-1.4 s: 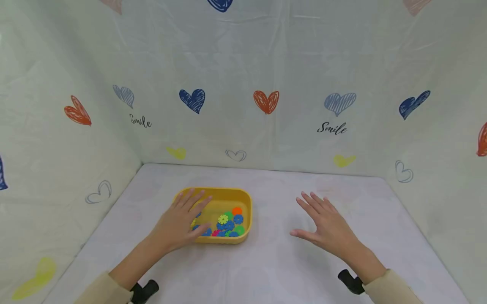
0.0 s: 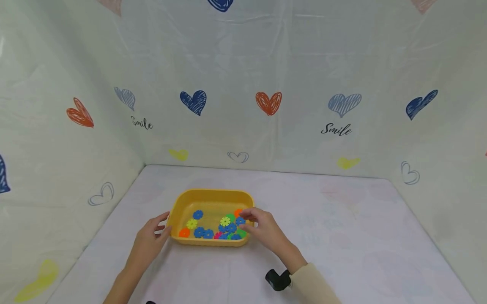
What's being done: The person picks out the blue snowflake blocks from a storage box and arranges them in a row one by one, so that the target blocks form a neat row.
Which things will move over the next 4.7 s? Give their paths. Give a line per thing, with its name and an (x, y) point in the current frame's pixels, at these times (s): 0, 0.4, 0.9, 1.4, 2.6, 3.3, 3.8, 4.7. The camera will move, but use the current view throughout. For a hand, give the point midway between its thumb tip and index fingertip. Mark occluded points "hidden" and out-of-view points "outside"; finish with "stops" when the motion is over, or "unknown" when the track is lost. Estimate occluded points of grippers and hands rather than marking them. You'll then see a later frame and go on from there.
yellow plastic storage box: (212, 218) (211, 217) (203, 223) stops
blue snowflake block: (224, 236) (224, 236) (224, 236) (214, 241) (210, 235) (229, 221) (250, 219) (261, 227)
left hand: (164, 222) (164, 227) (153, 233) stops
right hand: (237, 224) (219, 229) (210, 243) (211, 246) (209, 236) (230, 223) (253, 220) (263, 229)

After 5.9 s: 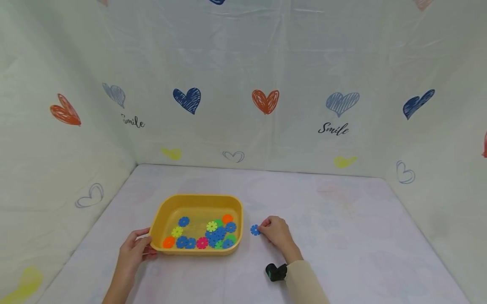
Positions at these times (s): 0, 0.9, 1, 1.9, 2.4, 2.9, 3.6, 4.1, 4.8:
blue snowflake block: (213, 242) (213, 242) (213, 242) (213, 242) (213, 242) (213, 242) (212, 244) (211, 244) (206, 230)
right hand: (258, 231) (249, 216) (244, 217) (210, 229) (204, 239) (206, 242) (209, 249) (207, 247) (204, 231)

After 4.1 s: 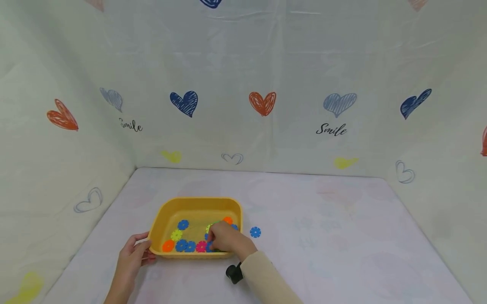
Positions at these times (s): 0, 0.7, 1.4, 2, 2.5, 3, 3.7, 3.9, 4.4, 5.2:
blue snowflake block: (210, 247) (204, 234) (231, 223) (256, 220) (266, 228) (267, 231) stops
right hand: (206, 249) (203, 234) (233, 224) (259, 222) (270, 229) stops

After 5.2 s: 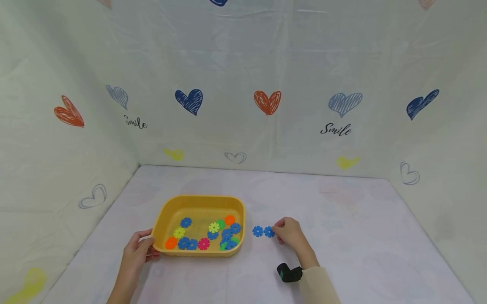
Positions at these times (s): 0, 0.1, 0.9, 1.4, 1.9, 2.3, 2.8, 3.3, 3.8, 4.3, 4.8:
blue snowflake block: (227, 234) (227, 234) (227, 234) (227, 234) (224, 236) (222, 238) (220, 240) (218, 240) (217, 239) (214, 238) (225, 225)
right hand: (273, 230) (273, 229) (245, 219) (219, 225) (207, 231) (210, 237) (215, 239) (214, 242) (213, 246) (210, 240) (225, 227)

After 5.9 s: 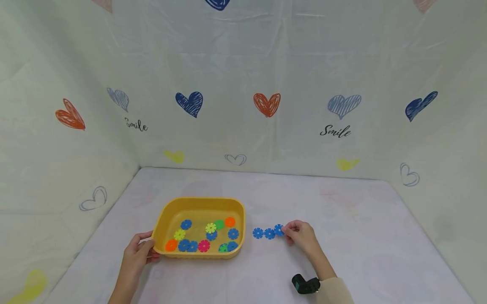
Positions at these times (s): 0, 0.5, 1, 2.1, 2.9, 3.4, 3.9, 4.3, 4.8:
right hand: (282, 232) (285, 235) (285, 236) (284, 236) (284, 235) (285, 231) (262, 229) (238, 232) (221, 239)

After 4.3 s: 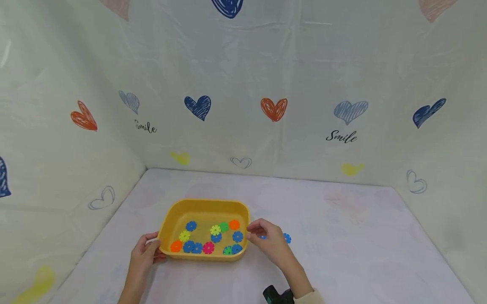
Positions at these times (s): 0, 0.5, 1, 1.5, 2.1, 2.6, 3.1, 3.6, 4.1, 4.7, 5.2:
blue snowflake block: (237, 248) (237, 248) (237, 248) (237, 248) (233, 250) (228, 245) (223, 229) (235, 224) (258, 224) (282, 227) (294, 234)
right hand: (243, 234) (225, 241) (228, 249) (230, 251) (232, 251) (225, 246) (222, 231) (236, 226) (260, 226) (285, 230) (297, 236)

